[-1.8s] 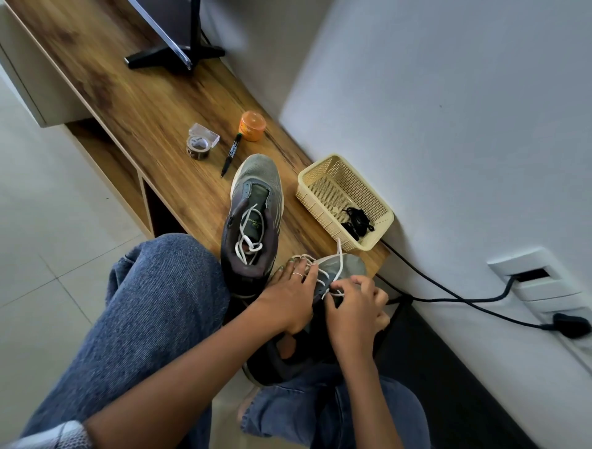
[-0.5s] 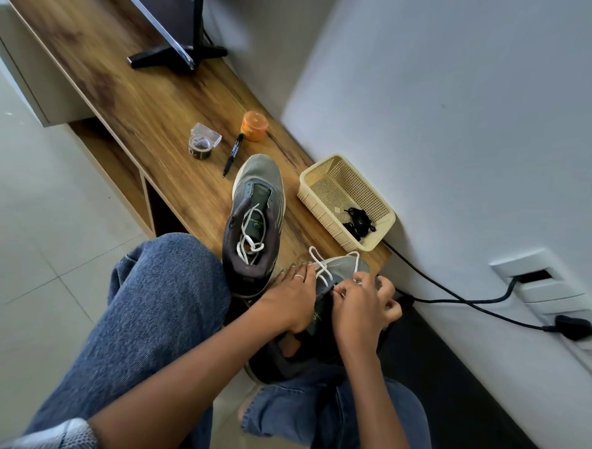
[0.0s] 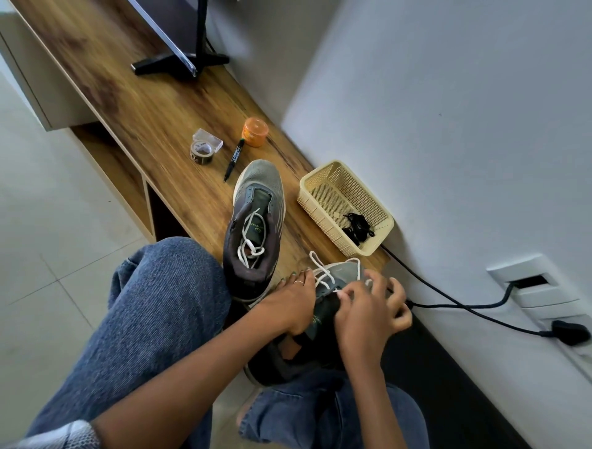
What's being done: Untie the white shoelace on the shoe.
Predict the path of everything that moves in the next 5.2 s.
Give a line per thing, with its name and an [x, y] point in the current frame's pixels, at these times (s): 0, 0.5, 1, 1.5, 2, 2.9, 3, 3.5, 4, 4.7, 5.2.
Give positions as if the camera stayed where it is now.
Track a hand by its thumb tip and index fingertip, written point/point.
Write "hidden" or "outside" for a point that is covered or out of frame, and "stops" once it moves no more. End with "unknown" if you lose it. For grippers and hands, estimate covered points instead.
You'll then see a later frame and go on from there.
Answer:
grey sneaker: [313, 327] [313, 327] [316, 326] [318, 323] [319, 325] [319, 326] [319, 328] [319, 328] [322, 329] stops
white shoelace: [329, 276] [330, 279] [337, 284] [345, 294] [342, 285] [354, 302] [353, 306] [347, 295] [347, 290] [349, 287] [352, 293]
left hand: [304, 306]/[306, 263] [307, 304]/[305, 263] [303, 302]/[301, 265] [320, 295]/[316, 272] [324, 284]/[328, 279] [336, 290]/[345, 279] [336, 294]/[342, 288] [339, 288]/[342, 287] [332, 273]/[338, 275] [332, 261]/[337, 263] [343, 291]/[344, 292]
right hand: [340, 299]/[340, 299] [345, 296]/[345, 286] [355, 293]/[350, 292] [369, 306]/[365, 303] [333, 293]/[333, 292] [369, 313]/[372, 305] [368, 315]/[381, 306] [342, 309]/[345, 304] [352, 314]/[353, 302] [352, 317]/[351, 306] [350, 318]/[348, 306]

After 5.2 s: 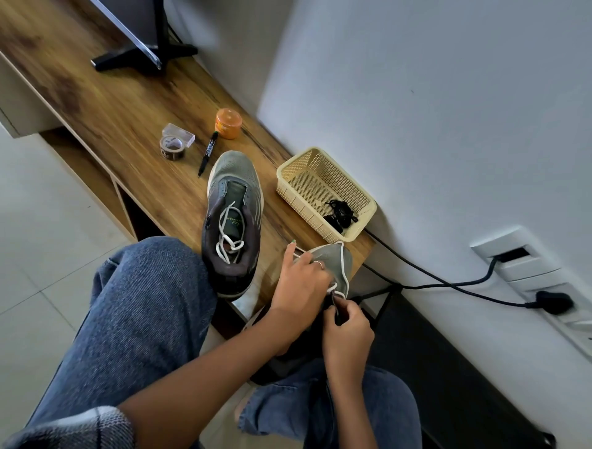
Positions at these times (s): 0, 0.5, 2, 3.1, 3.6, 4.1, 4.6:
grey sneaker: [310, 318] [307, 318] [303, 321] [307, 324] [306, 324] [298, 321] [294, 318]
white shoelace: [335, 280] [330, 263] [330, 267] [327, 280] [325, 280] [320, 249] [306, 243]
left hand: [326, 279]/[327, 280] [330, 254]/[328, 245] [324, 264]/[329, 251] [325, 286]/[316, 260] [327, 289]/[319, 267] [318, 251]/[310, 244] [304, 248]/[304, 244]
right hand: [334, 305]/[332, 294] [336, 306]/[333, 295] [333, 312]/[331, 302] [329, 302]/[336, 290] [332, 307]/[336, 286] [333, 308]/[335, 292] [313, 287]/[312, 273]

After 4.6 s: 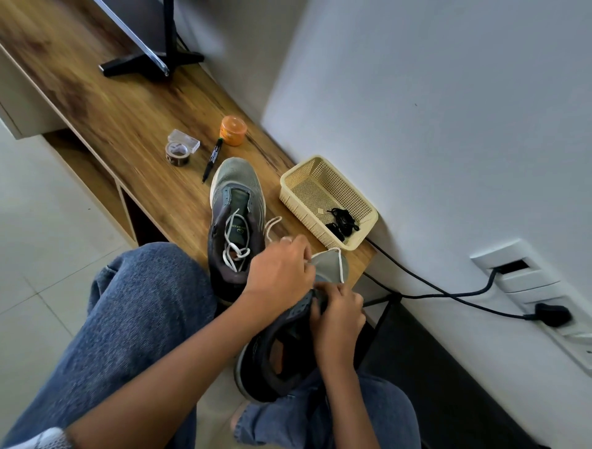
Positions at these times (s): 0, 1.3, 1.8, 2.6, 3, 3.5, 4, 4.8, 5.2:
grey sneaker: [296, 326] [308, 323] stops
white shoelace: [310, 252] [345, 262] [318, 278] [320, 294] [319, 283] [322, 303] [328, 298] [321, 293] [320, 291]
left hand: [307, 257]/[307, 252] [302, 306]/[283, 266] [296, 303]/[282, 266] [303, 297]/[292, 267] [306, 299]/[301, 260] stops
right hand: [315, 295]/[314, 281] [406, 261]/[403, 260] [338, 279]/[335, 268] [326, 309]/[323, 316] [321, 286]/[317, 296] [313, 331]/[324, 330] [333, 294]/[320, 294] [327, 298]/[329, 309] [318, 305]/[317, 311]

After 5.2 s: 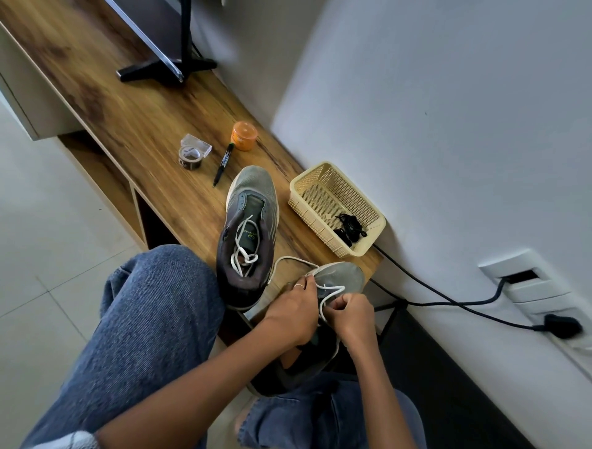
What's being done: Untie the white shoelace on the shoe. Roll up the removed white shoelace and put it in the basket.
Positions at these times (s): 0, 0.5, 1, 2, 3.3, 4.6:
grey sneaker: [316, 330] [316, 329] [334, 343] outside stops
white shoelace: [327, 296] [331, 302] [364, 320] [386, 380] [349, 339] [349, 401]
left hand: [310, 304]/[308, 267] [314, 299]/[311, 270] [348, 277]/[360, 261] [386, 317]/[415, 350] [343, 298]/[380, 312] [347, 356]/[360, 408]
right hand: [325, 310]/[324, 316] [338, 308]/[336, 313] [388, 309]/[389, 305] [435, 342]/[415, 384] [371, 362]/[364, 410] [381, 350]/[368, 373]

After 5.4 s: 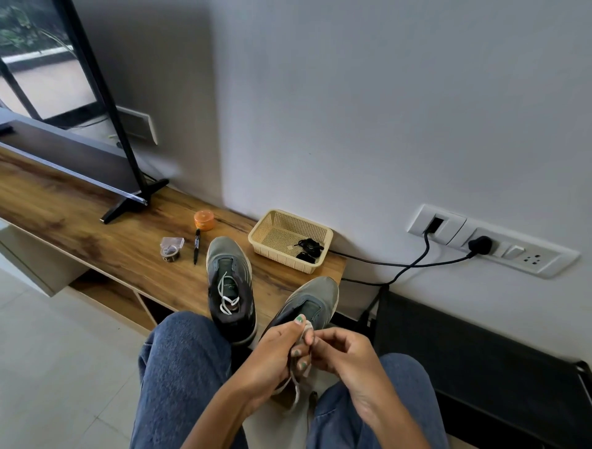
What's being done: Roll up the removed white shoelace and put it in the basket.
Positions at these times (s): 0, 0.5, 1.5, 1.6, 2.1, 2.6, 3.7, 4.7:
white shoelace: [304, 335] [300, 329] [293, 344] [303, 353] [293, 344] [307, 340] stops
left hand: [303, 314]/[309, 343] [290, 303]/[302, 331] [290, 310]/[302, 335] [306, 324]/[322, 350] [289, 322]/[311, 332] [309, 322]/[323, 327] [304, 330]/[317, 331] [310, 325]/[321, 333]
right hand: [308, 339]/[304, 341] [303, 335]/[295, 334] [337, 339]/[333, 344] [343, 316]/[337, 317] [304, 343]/[294, 339] [325, 329]/[309, 332] [308, 336]/[300, 344] [316, 340]/[308, 330]

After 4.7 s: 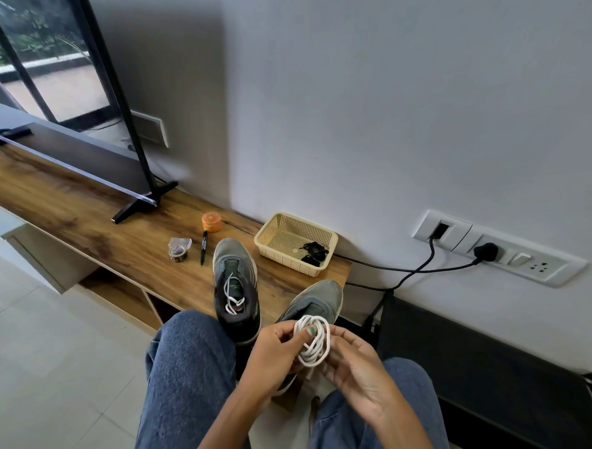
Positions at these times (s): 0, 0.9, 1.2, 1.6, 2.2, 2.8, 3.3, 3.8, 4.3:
white shoelace: [313, 340] [301, 339] [299, 340] [311, 346] [309, 346] [312, 332] [297, 283] [280, 232] [272, 243]
left hand: [314, 326]/[325, 334] [304, 333]/[300, 352] [302, 334]/[310, 339] [311, 332]/[314, 340] [306, 337]/[311, 339] [294, 335]/[301, 323] [291, 284]/[291, 272] [272, 231]/[274, 227] [256, 228]/[265, 224]
right hand: [319, 341]/[312, 331] [315, 343]/[313, 338] [304, 341]/[304, 340] [308, 342]/[321, 330] [313, 347]/[315, 334] [325, 329]/[327, 319] [306, 280]/[307, 274] [285, 232]/[286, 231] [279, 243]/[276, 251]

